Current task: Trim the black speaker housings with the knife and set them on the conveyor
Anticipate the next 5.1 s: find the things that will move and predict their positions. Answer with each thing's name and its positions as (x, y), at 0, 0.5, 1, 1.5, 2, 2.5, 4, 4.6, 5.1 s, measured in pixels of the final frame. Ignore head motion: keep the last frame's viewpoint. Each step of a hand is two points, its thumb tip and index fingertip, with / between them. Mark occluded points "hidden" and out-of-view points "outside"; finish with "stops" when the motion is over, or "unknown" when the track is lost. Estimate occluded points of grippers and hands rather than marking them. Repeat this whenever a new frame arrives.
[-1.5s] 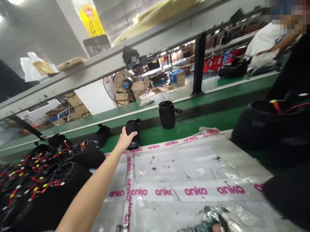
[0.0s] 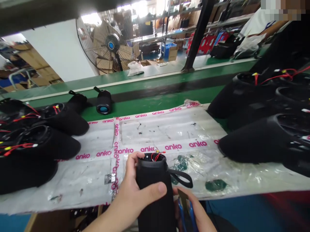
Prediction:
blue utility knife: hidden hidden (199, 216) (185, 200) (185, 203) (184, 202) hidden (198, 222) (212, 209)
black speaker housing with strap: (155, 193) (171, 204) (160, 213) (161, 208) (160, 208) (164, 209) (163, 215) (169, 218) (169, 215)
left hand: (165, 184)/(142, 157) (184, 213)/(165, 161) (167, 213)/(163, 173) (170, 216)/(164, 170) (167, 220)/(166, 173) (168, 218)/(171, 175) (174, 215)/(167, 173) (174, 208)/(160, 160) (176, 207)/(172, 173)

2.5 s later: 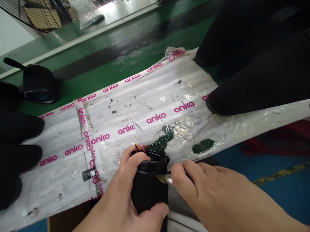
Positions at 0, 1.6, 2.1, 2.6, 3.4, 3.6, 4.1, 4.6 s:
blue utility knife: (170, 179) hidden (185, 196) (200, 186) (178, 186) (177, 182) (174, 174) (197, 182)
black speaker housing with strap: (150, 188) (148, 199) (154, 198) (154, 197) (163, 189) (163, 188) (160, 190) (156, 197)
left hand: (154, 201)/(151, 159) (157, 206)/(145, 160) (153, 212)/(133, 147) (159, 195)/(151, 158) (170, 194)/(168, 164) (172, 191)/(170, 168) (166, 188)/(170, 166) (166, 188)/(159, 162)

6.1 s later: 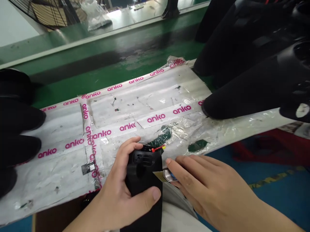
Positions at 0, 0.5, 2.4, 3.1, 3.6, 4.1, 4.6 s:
blue utility knife: (170, 175) (165, 173) hidden (166, 169) (165, 169) (170, 165) (177, 178)
black speaker housing with strap: (144, 190) (145, 183) (142, 186) (140, 182) (140, 180) (142, 183) (138, 185)
left hand: (156, 185)/(142, 146) (157, 190)/(142, 145) (154, 181)/(142, 149) (155, 193)/(144, 146) (150, 190)/(146, 148) (155, 182)/(147, 149) (150, 183)/(139, 148)

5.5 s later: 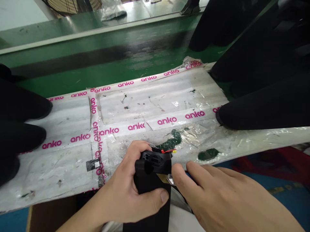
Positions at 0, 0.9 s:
blue utility knife: (171, 179) (194, 180)
black speaker housing with strap: (152, 190) (162, 190)
left hand: (162, 191)/(156, 154) (177, 203)/(169, 153)
right hand: (202, 189)/(174, 172) (177, 175)/(178, 161)

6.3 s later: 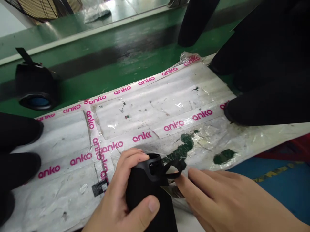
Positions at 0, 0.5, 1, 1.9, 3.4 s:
blue utility knife: (175, 191) (176, 188) (176, 185) hidden (193, 201)
black speaker housing with strap: (150, 197) (149, 193) (149, 191) (135, 207) (141, 214)
left hand: (154, 196)/(147, 160) (152, 197)/(145, 159) (165, 211)/(151, 160) (130, 197)/(126, 158) (150, 220)/(126, 158)

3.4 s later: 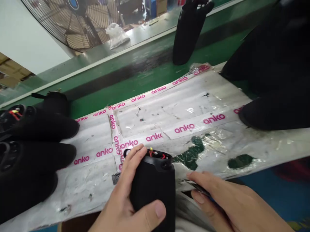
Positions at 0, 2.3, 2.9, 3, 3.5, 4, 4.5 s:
blue utility knife: (199, 188) (195, 177) (229, 183) (213, 184) (184, 178) (180, 171) hidden
black speaker housing with strap: (153, 192) (171, 184) (169, 189) (169, 189) (167, 188) stops
left hand: (160, 198)/(142, 149) (164, 163)/(159, 148) (170, 184)/(152, 150) (170, 186)/(152, 150) (171, 186)/(159, 153) (154, 163)/(158, 152) (167, 182)/(154, 148)
right hand: (198, 186)/(184, 179) (208, 183)/(191, 171) (238, 183)/(214, 173) (232, 185)/(212, 180) (206, 189)/(179, 170) (209, 184)/(184, 167) (201, 175)/(182, 169)

